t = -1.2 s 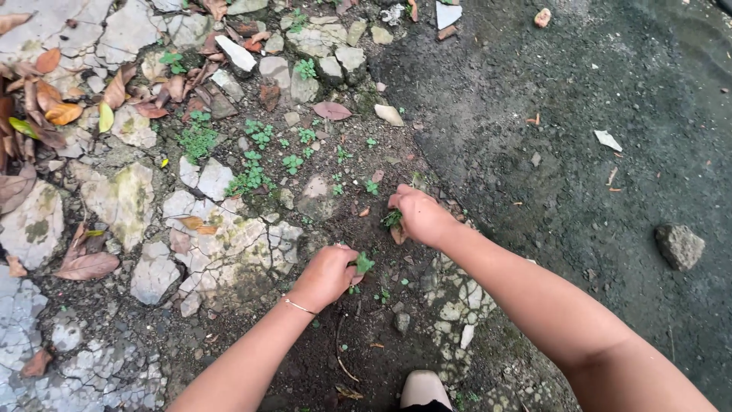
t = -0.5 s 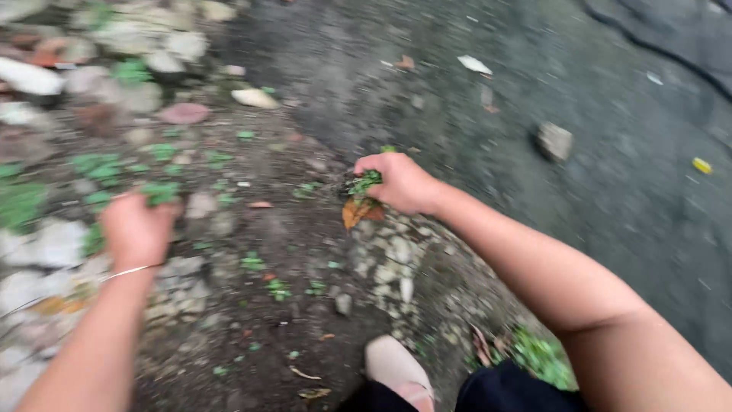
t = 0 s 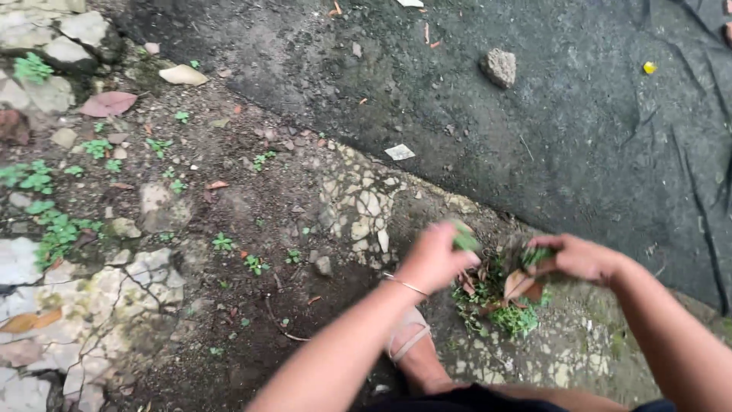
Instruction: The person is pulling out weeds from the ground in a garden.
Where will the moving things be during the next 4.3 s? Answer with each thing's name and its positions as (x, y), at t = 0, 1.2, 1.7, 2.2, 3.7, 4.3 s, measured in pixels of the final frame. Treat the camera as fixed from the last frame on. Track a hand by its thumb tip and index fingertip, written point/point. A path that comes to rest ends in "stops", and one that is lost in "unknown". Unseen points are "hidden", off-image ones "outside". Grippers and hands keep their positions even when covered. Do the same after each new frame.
round-leaved green weed: (29, 176) (29, 176) (19, 236) (8, 300) hidden hidden
left hand: (471, 260)/(465, 234) (16, 276)/(3, 272) outside outside (193, 329)/(177, 312) (56, 334)/(51, 334)
right hand: (535, 273)/(523, 251) outside outside outside (154, 276)/(150, 270) (127, 286)/(122, 284)

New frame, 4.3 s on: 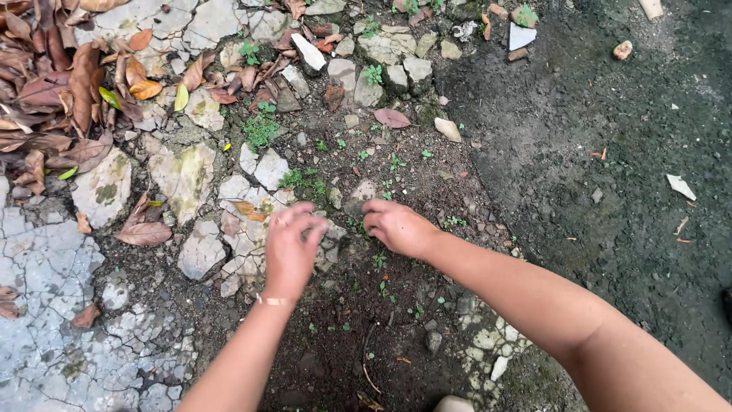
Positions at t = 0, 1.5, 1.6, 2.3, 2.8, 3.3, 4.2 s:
bright green weed tuft: (373, 76) (338, 97) (321, 132) (385, 140) (427, 144) (395, 189) (492, 203)
tiny green weed sprig: (267, 108) (267, 108) (269, 101) (263, 135) (306, 176) (382, 218) (431, 211)
left hand: (325, 228)/(323, 226) (263, 123)/(260, 98) (270, 119)/(266, 88) (277, 139)/(276, 133) (317, 180)/(317, 171) (386, 225)/(396, 208) (422, 211)/(432, 205)
right hand: (373, 230)/(369, 226) (345, 101)/(344, 99) (328, 129)/(324, 127) (313, 172)/(301, 167) (428, 156)/(430, 141) (400, 192)/(390, 185) (480, 206)/(479, 204)

